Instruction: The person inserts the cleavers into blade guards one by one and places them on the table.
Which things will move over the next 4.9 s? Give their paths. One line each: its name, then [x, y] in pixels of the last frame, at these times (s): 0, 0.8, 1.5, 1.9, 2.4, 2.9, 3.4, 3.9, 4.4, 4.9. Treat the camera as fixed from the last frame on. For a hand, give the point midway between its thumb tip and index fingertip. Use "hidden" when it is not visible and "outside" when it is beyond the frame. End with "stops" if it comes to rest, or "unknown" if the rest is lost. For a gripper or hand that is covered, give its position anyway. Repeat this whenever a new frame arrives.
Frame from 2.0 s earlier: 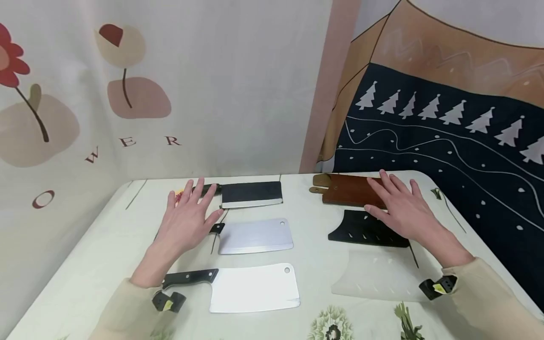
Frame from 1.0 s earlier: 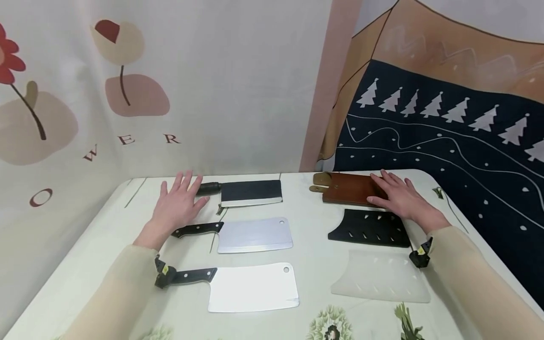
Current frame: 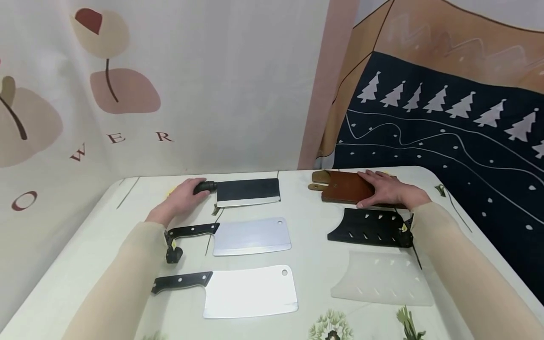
black-bladed cleaver: [234, 192] [234, 191] [233, 191] [233, 191] [233, 191] [238, 185] [249, 188] [249, 189] [249, 190] [253, 188]
brown leather sheath: [354, 188] [355, 188] [355, 187] [356, 186] [352, 186] [342, 187] [341, 189] stops
left hand: [198, 186] [199, 187] [198, 190] [195, 188] [194, 187] [197, 179] [209, 180] [209, 182] [210, 183] [215, 182]
right hand: [351, 190] [354, 190] [353, 189] [354, 187] [349, 187] [339, 187] [337, 190] [338, 192] [337, 193] [334, 192]

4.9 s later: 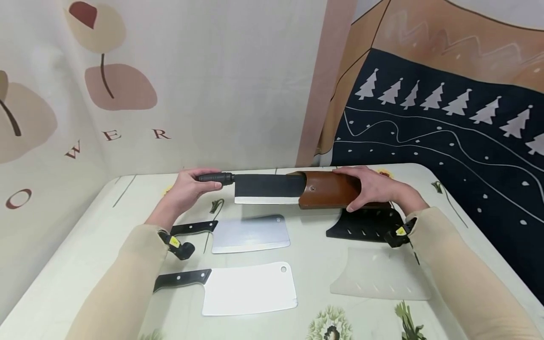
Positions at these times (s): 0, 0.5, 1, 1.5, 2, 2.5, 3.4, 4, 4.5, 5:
black-bladed cleaver: [252, 186] [260, 187] [264, 186] [265, 182] [267, 180] [267, 182] [255, 176] stops
brown leather sheath: [338, 190] [331, 190] [326, 190] [316, 185] [311, 186] [309, 189] [295, 183] stops
left hand: [214, 180] [222, 180] [227, 180] [229, 176] [236, 175] [240, 177] [240, 176] [239, 174] [222, 172] [214, 188]
right hand: [332, 190] [325, 190] [319, 190] [309, 184] [305, 185] [302, 188] [287, 183] [286, 184] [301, 179] [318, 183]

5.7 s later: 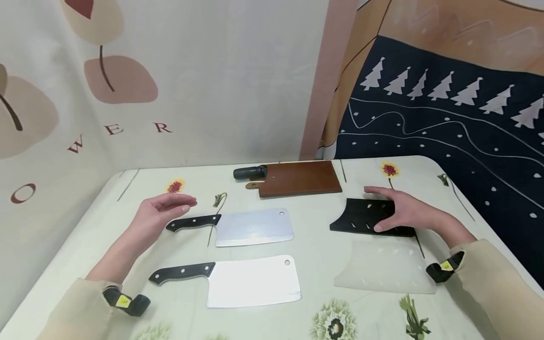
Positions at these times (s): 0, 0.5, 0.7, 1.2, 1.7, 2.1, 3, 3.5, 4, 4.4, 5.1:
silver cleaver with black handle: [236, 228] [236, 228] [236, 228] [236, 228] [236, 228] [236, 227] [232, 225] [232, 211] [239, 206] [243, 202] [243, 196]
black plastic blade guard: [372, 216] [372, 217] [373, 217] [373, 217] [374, 217] [375, 217] [378, 212] [367, 208] [352, 210] [343, 208] [340, 209]
left hand: [184, 204] [176, 208] [176, 208] [179, 211] [182, 219] [183, 222] [179, 222] [176, 214] [183, 210] [186, 206] [188, 202]
right hand: [362, 208] [369, 218] [367, 219] [367, 218] [366, 218] [366, 218] [371, 211] [360, 207] [344, 208] [337, 206] [333, 207]

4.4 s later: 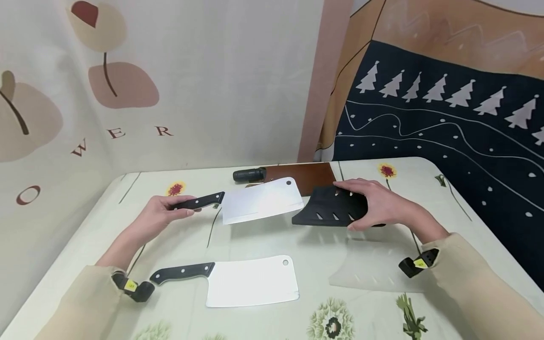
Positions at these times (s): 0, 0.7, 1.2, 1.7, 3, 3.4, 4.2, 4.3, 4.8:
silver cleaver with black handle: [241, 203] [241, 197] [241, 197] [243, 195] [248, 188] [247, 192] [248, 206] [247, 207] [243, 222]
black plastic blade guard: [340, 208] [336, 209] [333, 210] [333, 208] [340, 204] [340, 208] [337, 210] [337, 211] [335, 226]
left hand: [186, 207] [188, 203] [189, 204] [191, 204] [195, 192] [194, 194] [194, 204] [193, 205] [191, 209]
right hand: [334, 206] [330, 207] [327, 209] [327, 206] [335, 203] [335, 206] [333, 207] [332, 209] [329, 219]

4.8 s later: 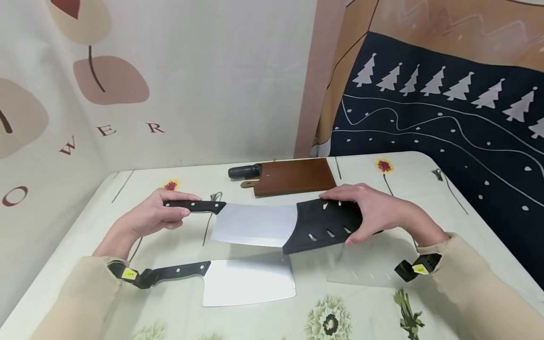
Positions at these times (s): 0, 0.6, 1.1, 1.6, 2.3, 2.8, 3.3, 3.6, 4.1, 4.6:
silver cleaver with black handle: [239, 221] [247, 213] [262, 207] [267, 207] [273, 204] [274, 200] [275, 202] [278, 205] stops
black plastic blade guard: [332, 224] [331, 216] [325, 210] [325, 208] [318, 208] [314, 203] [313, 206] [314, 209] [313, 214] [312, 214]
left hand: [185, 209] [194, 204] [210, 200] [217, 202] [229, 201] [233, 201] [233, 205] [230, 211] [230, 215] [226, 215]
right hand: [326, 217] [327, 213] [321, 206] [320, 205] [313, 205] [310, 200] [307, 203] [309, 207] [308, 212] [308, 212]

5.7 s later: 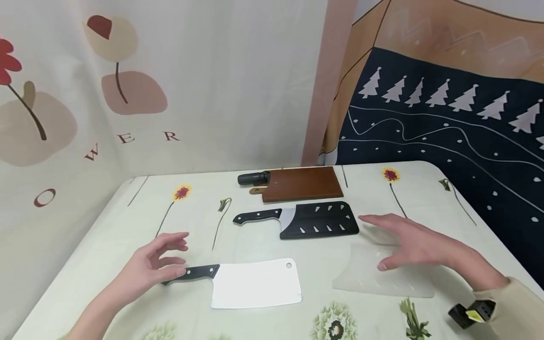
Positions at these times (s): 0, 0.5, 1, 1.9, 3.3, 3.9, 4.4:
silver cleaver with black handle: [235, 282] [235, 282] [236, 282] [236, 284] [252, 230] [252, 226] [252, 225]
translucent white blade guard: [382, 273] [382, 273] [384, 270] [384, 271] [358, 242] [352, 240] [348, 238]
left hand: [178, 252] [174, 273] [178, 278] [183, 279] [198, 236] stops
right hand: [361, 242] [378, 269] [381, 272] [378, 269] [354, 240] [348, 239] [345, 237]

